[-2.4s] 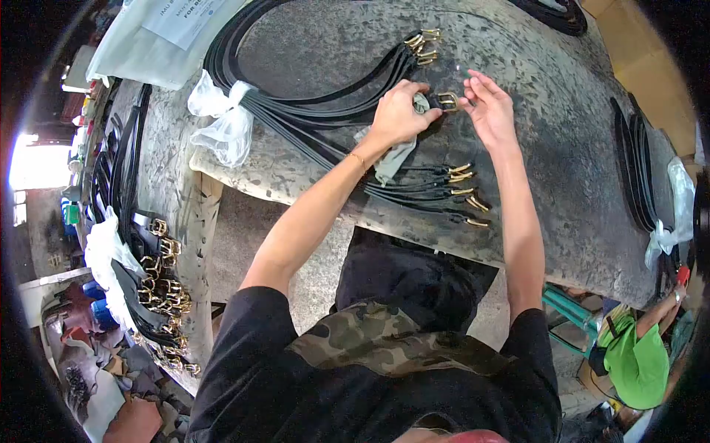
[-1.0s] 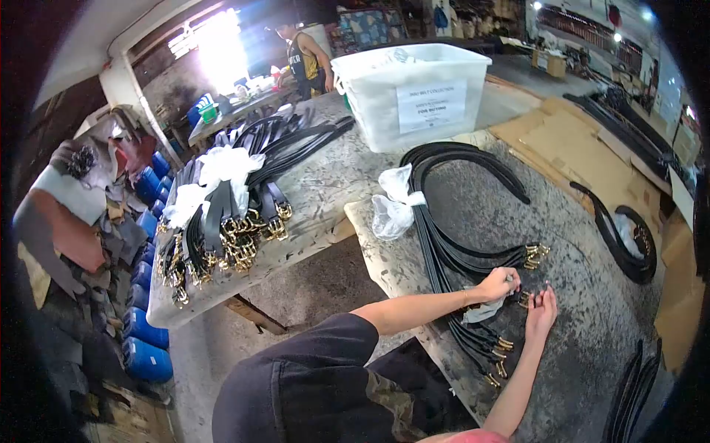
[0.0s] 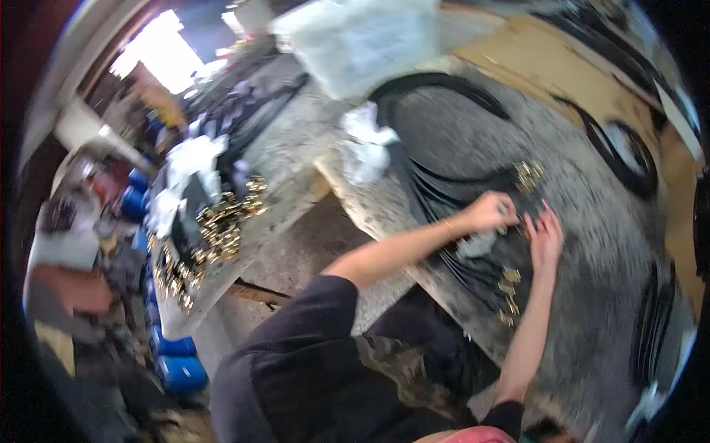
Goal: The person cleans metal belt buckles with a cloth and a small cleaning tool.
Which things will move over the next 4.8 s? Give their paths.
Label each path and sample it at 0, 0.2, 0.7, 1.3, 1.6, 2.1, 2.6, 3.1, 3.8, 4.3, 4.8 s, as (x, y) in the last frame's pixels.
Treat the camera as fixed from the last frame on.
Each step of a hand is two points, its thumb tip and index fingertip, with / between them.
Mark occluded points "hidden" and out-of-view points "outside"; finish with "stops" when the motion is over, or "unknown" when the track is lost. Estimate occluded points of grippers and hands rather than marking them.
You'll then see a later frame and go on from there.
small cleaning tool: (545, 204) (541, 206) (542, 206) (528, 210) (521, 217) (520, 216) (520, 217) (520, 216) (541, 212) (523, 221) (520, 221)
right hand: (546, 216)/(545, 206) (544, 216)/(543, 207) (548, 215)/(545, 207) (535, 213)/(533, 210) (526, 218)/(527, 217) (524, 219)/(526, 219) (524, 220)/(526, 220) (525, 219)/(526, 219) (548, 217)/(546, 214) (533, 220)/(533, 221) (522, 225)/(526, 226)

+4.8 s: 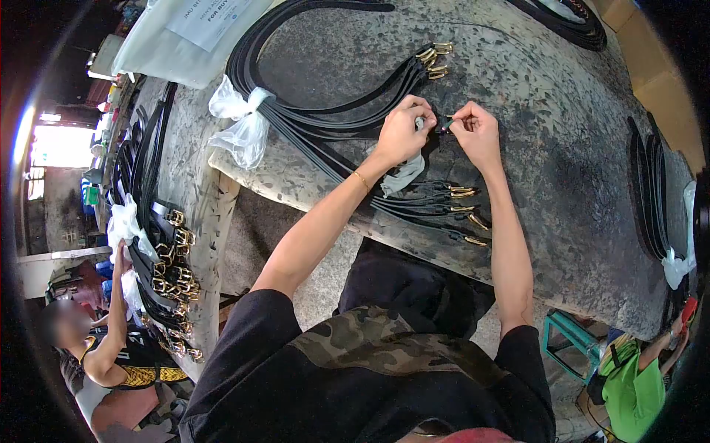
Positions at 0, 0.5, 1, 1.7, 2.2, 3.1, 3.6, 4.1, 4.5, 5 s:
grey cleaning cloth: (406, 172) (406, 171) (400, 170) (400, 169) (400, 169) (398, 163) (402, 171) (403, 170) (402, 171) (408, 154)
small cleaning tool: (448, 119) (451, 117) (465, 110) (435, 125) (431, 126) (465, 102) (448, 107) (432, 119) (432, 121) (457, 99)
left hand: (431, 123)/(431, 121) (424, 118)/(426, 112) (419, 131)/(419, 125) (416, 131)/(416, 126) (416, 129)/(414, 125) (403, 112)/(401, 109) (419, 129)/(417, 123) (414, 122)/(414, 117) (414, 124)/(414, 120) (405, 133)/(405, 108)
right hand: (453, 123)/(458, 122) (456, 118)/(459, 118) (475, 108)/(472, 108) (442, 124)/(445, 122) (439, 128)/(443, 125) (477, 102)/(474, 100) (459, 106)/(456, 104) (442, 117)/(441, 114) (441, 120)/(442, 115) (468, 102)/(464, 98)

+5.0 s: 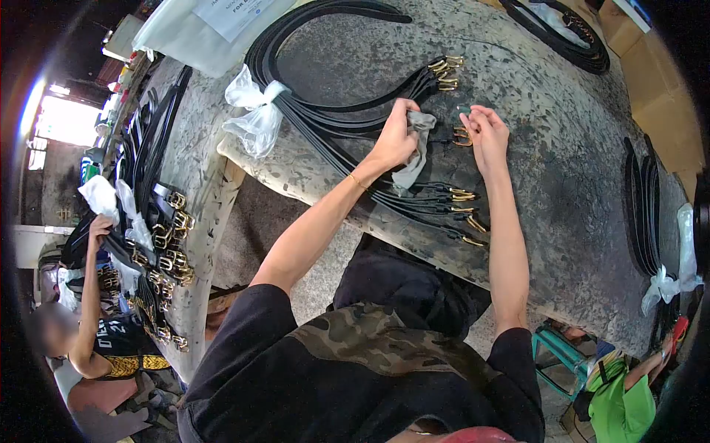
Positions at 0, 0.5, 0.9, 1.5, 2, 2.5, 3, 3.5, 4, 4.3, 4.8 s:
grey cleaning cloth: (415, 155) (420, 164) (420, 161) (434, 167) (433, 149) (439, 160) (439, 166) (439, 167) (416, 161) (425, 168) (438, 162)
small cleaning tool: (464, 109) (471, 108) (473, 107) (478, 106) stops
black belt with gold buckle: (445, 134) (451, 139) (454, 139) (457, 148) (457, 151) (457, 152) (457, 151) (457, 155) (451, 153) (451, 153) (453, 142)
left hand: (413, 135)/(415, 112) (426, 150)/(438, 136) (428, 145)/(432, 135) (441, 159)/(453, 141) (427, 147)/(439, 123) (445, 154)/(454, 142) (448, 157)/(452, 146) (443, 160)/(445, 155) (406, 109)/(402, 126) (431, 145)/(431, 140) (431, 145)/(440, 132)
right hand: (474, 112)/(471, 108) (483, 112)/(479, 108) (483, 113)/(480, 109) (487, 113)/(484, 108) stops

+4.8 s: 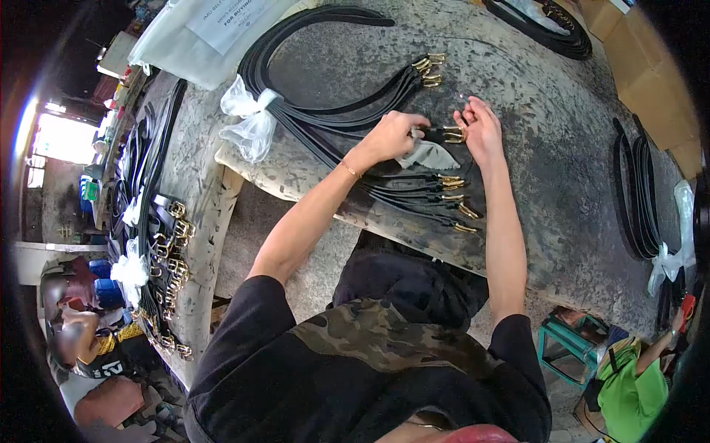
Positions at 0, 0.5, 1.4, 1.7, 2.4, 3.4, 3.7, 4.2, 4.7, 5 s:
small cleaning tool: (465, 99) (473, 96) (470, 96) (455, 102) (441, 111) (444, 112) (442, 112) (441, 111) (465, 99) (467, 99)
black belt with gold buckle: (439, 134) (437, 121) stops
left hand: (418, 139)/(426, 126) (419, 128)/(422, 116) (438, 119)/(438, 114) (429, 109)/(429, 107) (424, 110)/(425, 106) (429, 129)/(425, 118) (426, 127)/(425, 117) (424, 127)/(424, 114) (426, 133)/(434, 114) (426, 132)/(426, 127)
right hand: (474, 104)/(470, 99) (482, 101)/(480, 96) (478, 102)/(475, 98) (465, 104)/(463, 100) (447, 113)/(448, 109) (452, 111)/(452, 109) (449, 113)/(450, 110) (449, 112)/(449, 110) (475, 102)/(473, 97) (477, 102)/(474, 97)

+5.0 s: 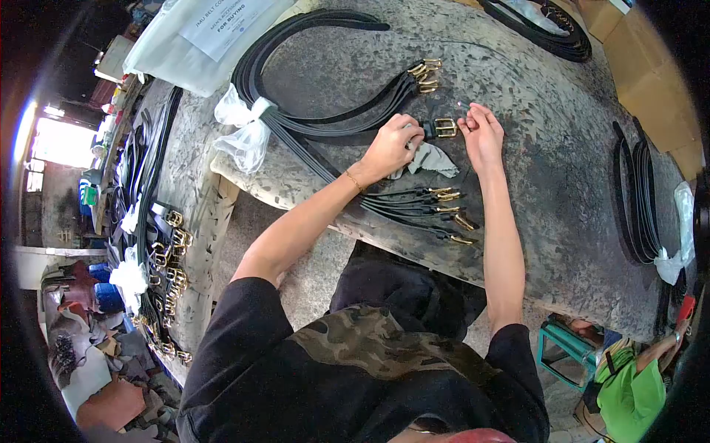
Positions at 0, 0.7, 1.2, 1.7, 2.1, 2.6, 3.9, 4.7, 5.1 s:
small cleaning tool: (464, 106) (461, 108) (437, 118) (431, 118) (434, 119) (469, 112) (439, 116) (461, 110) (451, 106)
left hand: (421, 142)/(422, 137) (425, 141)/(425, 136) (411, 137)/(412, 133) (410, 135)/(409, 130) (411, 136)/(410, 130) (432, 139)/(435, 126) (430, 136)/(423, 117) (422, 125)/(424, 119) (413, 118)/(412, 114)
right hand: (473, 110)/(471, 105) (472, 111)/(469, 105) (445, 117)/(443, 115) (432, 131)/(436, 127) (434, 130)/(437, 127) (480, 114)/(481, 114) (445, 123)/(447, 122) (472, 113)/(471, 110) (462, 108)/(461, 104)

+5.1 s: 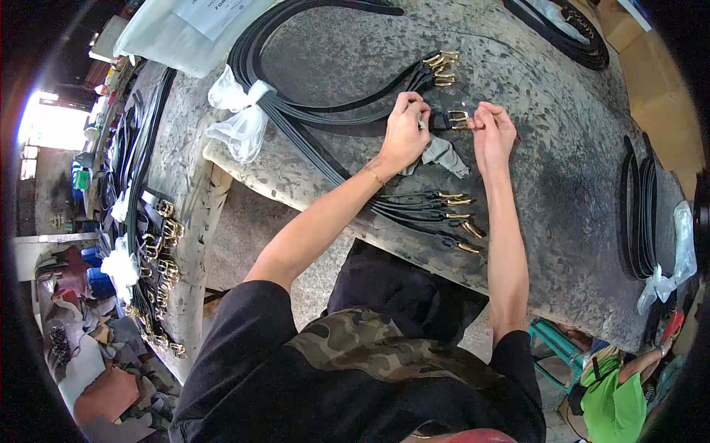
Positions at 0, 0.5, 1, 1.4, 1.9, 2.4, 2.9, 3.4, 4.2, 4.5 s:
grey cleaning cloth: (439, 154) (437, 152) (437, 152) (437, 155) (455, 141) (424, 140) (441, 133) (443, 133) (452, 121) (458, 119)
small cleaning tool: (469, 105) (440, 112) (437, 114) (459, 100) (476, 98) (475, 96) (477, 96) (478, 97) (497, 106) (572, 206)
black belt with gold buckle: (444, 121) (435, 120) (432, 121) (446, 121) (454, 117) (452, 121) (452, 118) (453, 118) (462, 133) (461, 136)
left hand: (426, 115)/(426, 110) (419, 117)/(422, 111) (420, 120)/(421, 111) (414, 159)/(422, 144) (436, 132)/(440, 115) (407, 144)/(414, 131) (426, 141)/(436, 118) (427, 141)/(434, 118) (451, 125)/(440, 109) (449, 125)/(441, 112)
right hand: (481, 109)/(480, 105) (447, 115)/(449, 112) (445, 116)/(448, 113) (470, 102)/(467, 99) (487, 102)/(486, 98) (485, 101)/(485, 98) (486, 102)/(486, 99) (487, 103)/(486, 100) (507, 117)/(505, 107) (576, 218)/(579, 207)

